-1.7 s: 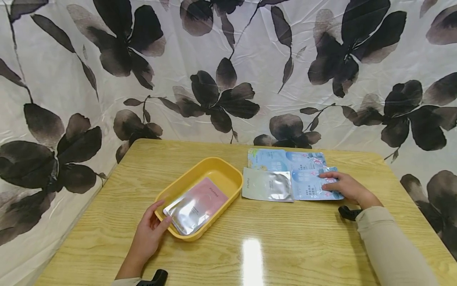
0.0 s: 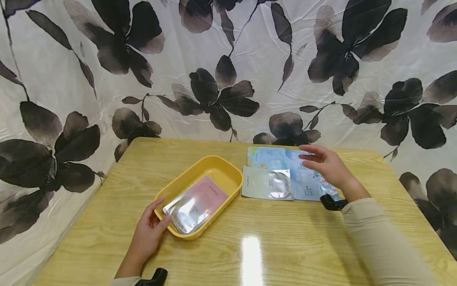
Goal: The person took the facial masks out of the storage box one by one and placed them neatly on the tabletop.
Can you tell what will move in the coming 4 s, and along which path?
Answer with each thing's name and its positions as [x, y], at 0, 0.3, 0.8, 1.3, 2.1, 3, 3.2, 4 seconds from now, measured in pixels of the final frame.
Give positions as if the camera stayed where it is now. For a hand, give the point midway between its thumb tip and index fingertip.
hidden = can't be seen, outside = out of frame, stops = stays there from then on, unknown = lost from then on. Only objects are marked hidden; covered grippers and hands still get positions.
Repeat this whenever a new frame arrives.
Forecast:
right hand: [293, 155] [241, 168] [207, 182] [199, 181] [196, 182] [193, 186] [189, 192] [198, 191]

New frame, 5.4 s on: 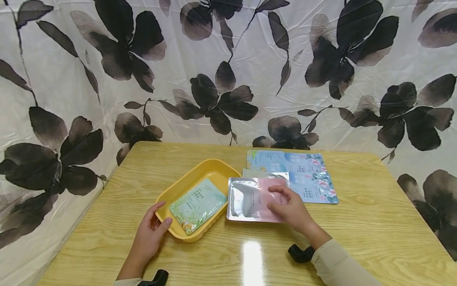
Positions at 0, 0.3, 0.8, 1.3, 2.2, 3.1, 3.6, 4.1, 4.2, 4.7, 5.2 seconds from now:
pink and silver facial mask packet: [258, 199] [270, 203] [269, 210] stops
right hand: [260, 195] [273, 199] [270, 204] [271, 204] [276, 200] [245, 182] [211, 179] [199, 184] [198, 184] [198, 184] [194, 189]

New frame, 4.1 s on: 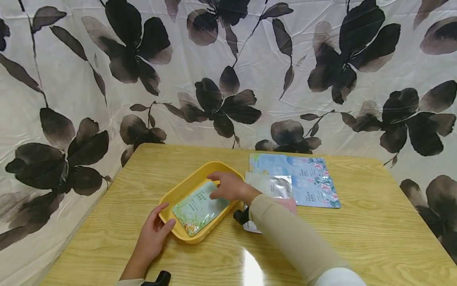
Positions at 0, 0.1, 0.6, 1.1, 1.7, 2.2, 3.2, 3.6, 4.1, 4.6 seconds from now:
green floral facial mask packet: [201, 208] [201, 208] [202, 208] [198, 210] [200, 204] [224, 190] [325, 202] [333, 211] [326, 216] [325, 217]
right hand: [202, 186] [202, 186] [202, 186] [197, 191] [200, 195] [228, 183] [326, 195] [333, 204] [328, 209] [326, 210]

